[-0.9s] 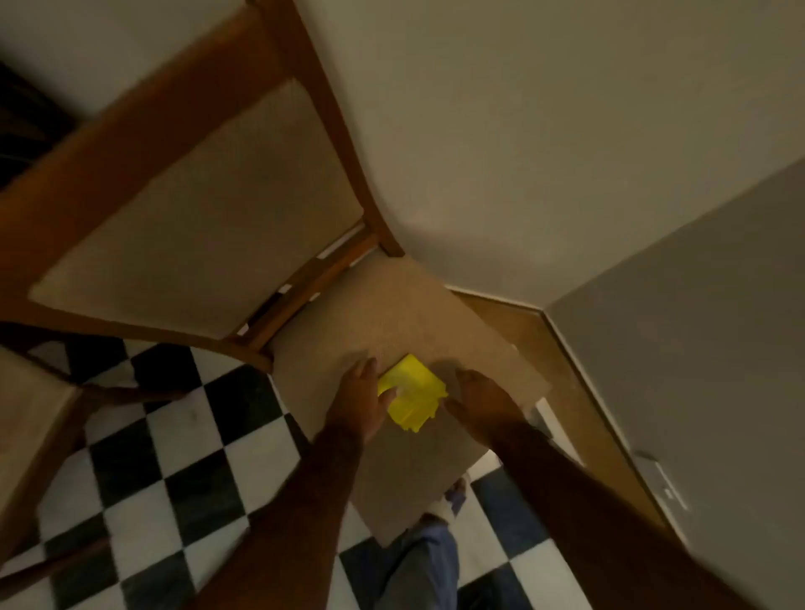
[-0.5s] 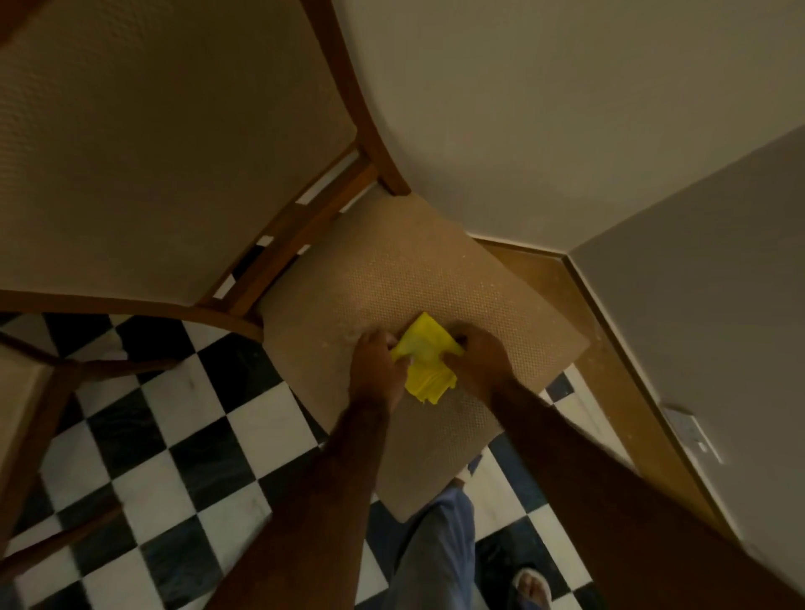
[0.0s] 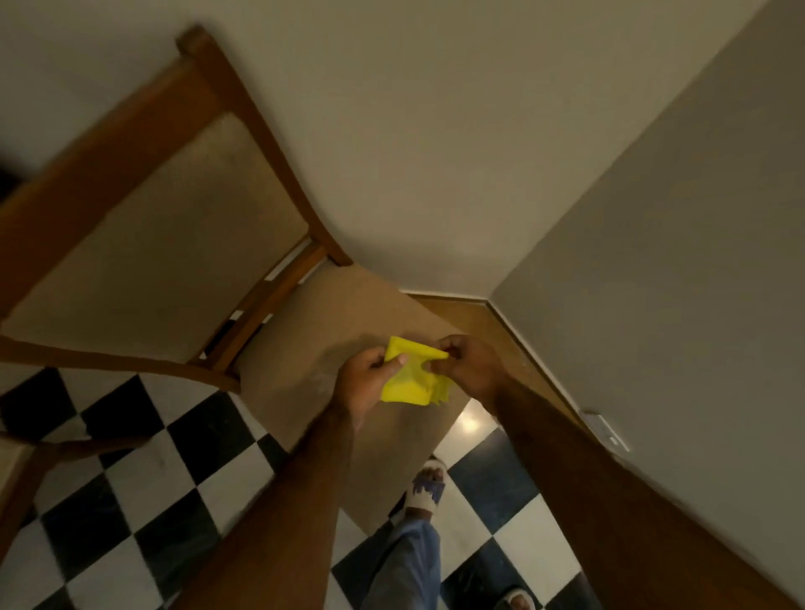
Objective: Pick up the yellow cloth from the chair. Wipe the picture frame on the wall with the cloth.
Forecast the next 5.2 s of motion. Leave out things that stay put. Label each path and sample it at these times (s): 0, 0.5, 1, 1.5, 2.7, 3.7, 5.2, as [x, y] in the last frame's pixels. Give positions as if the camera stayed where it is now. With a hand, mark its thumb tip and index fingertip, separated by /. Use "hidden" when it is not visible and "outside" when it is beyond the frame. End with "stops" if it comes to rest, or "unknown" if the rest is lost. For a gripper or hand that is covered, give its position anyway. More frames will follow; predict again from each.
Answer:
folded yellow cloth: [415, 371] [783, 292] hidden hidden hidden hidden hidden
left hand: [411, 357]/[406, 366] [720, 248]/[684, 239] unknown
right hand: [431, 366]/[438, 357] outside unknown

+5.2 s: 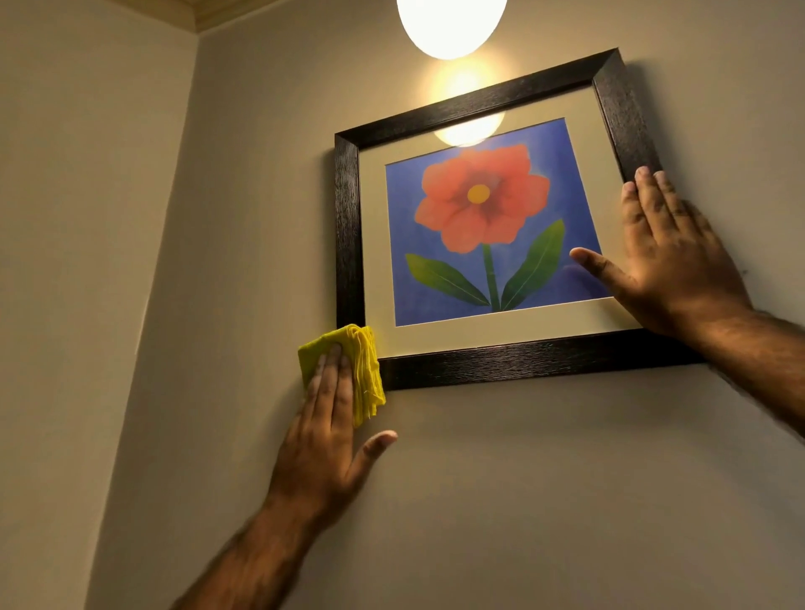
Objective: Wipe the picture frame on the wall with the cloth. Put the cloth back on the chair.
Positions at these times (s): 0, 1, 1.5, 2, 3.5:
folded yellow cloth: [343, 371] [343, 302] [344, 308] [312, 317] hidden
left hand: [386, 421]/[345, 353] [386, 331]/[345, 290] [333, 298]/[308, 270] [293, 309]/[281, 310] unknown

